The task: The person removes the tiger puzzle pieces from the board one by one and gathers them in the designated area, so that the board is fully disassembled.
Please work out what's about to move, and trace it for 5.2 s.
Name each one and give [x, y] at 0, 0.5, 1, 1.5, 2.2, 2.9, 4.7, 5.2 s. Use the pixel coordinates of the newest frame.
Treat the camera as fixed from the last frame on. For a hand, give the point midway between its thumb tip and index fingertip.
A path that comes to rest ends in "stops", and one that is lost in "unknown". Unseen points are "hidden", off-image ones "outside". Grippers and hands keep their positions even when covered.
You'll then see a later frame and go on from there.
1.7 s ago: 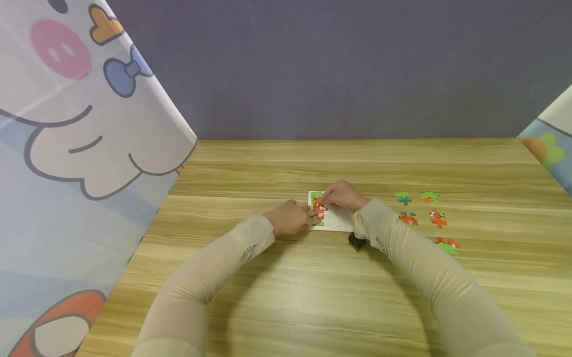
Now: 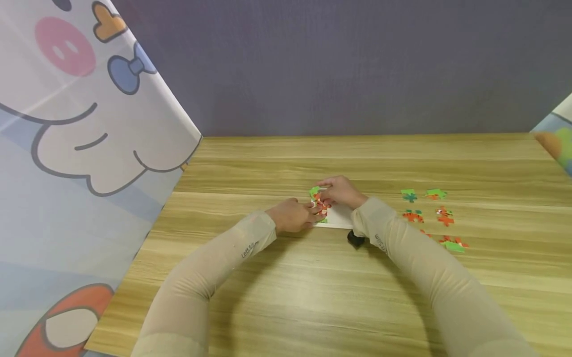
green and orange corner puzzle piece: [316, 193] [333, 183] [364, 188] [388, 190] [427, 195] [457, 193] hidden hidden
right hand: [319, 191] [337, 181] [369, 183] [394, 185] [438, 189] [468, 190] unknown

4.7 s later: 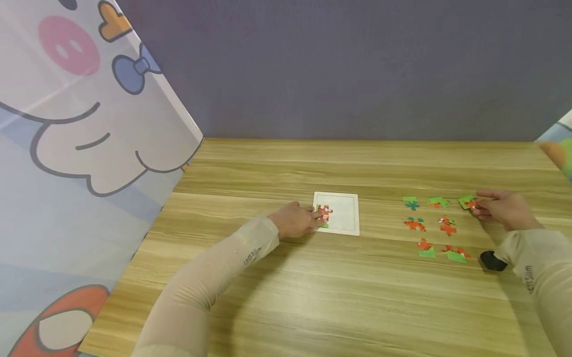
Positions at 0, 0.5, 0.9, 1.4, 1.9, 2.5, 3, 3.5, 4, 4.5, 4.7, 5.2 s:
left hand: [320, 230] [321, 229] [321, 229] [322, 226] [322, 216] stops

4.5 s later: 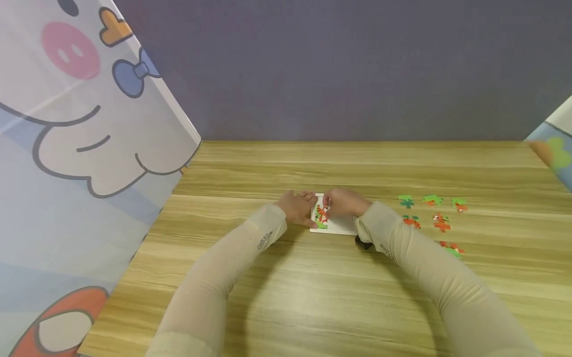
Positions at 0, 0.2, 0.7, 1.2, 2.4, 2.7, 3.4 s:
orange tiger edge puzzle piece: [322, 211] [322, 210] [324, 209] [332, 209] [394, 210] [410, 210] [442, 215]
right hand: [329, 215] [328, 213] [329, 210] [338, 208] [402, 209] [421, 209] [454, 215]

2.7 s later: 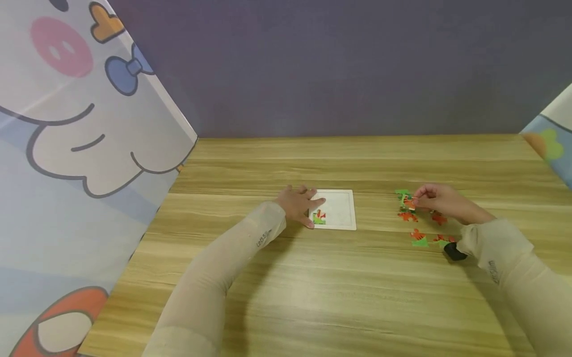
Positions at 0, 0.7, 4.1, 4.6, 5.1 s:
orange tiger edge puzzle piece: [408, 203] [440, 208] [461, 216] hidden hidden
right hand: [419, 202] [452, 207] [471, 219] [441, 213] [407, 208]

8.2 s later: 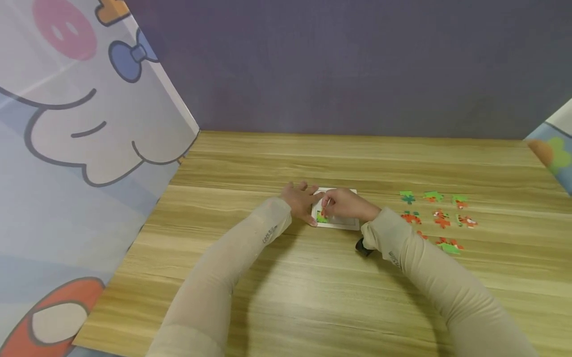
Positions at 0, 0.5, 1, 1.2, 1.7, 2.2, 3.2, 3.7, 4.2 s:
green and orange corner puzzle piece: [323, 215] [326, 215] [347, 215] [355, 215] [383, 218] [418, 220] [479, 245] [478, 246] [476, 249]
right hand: [325, 212] [329, 210] [352, 209] [359, 211] [387, 213] [426, 214] [488, 240] [486, 240] unknown

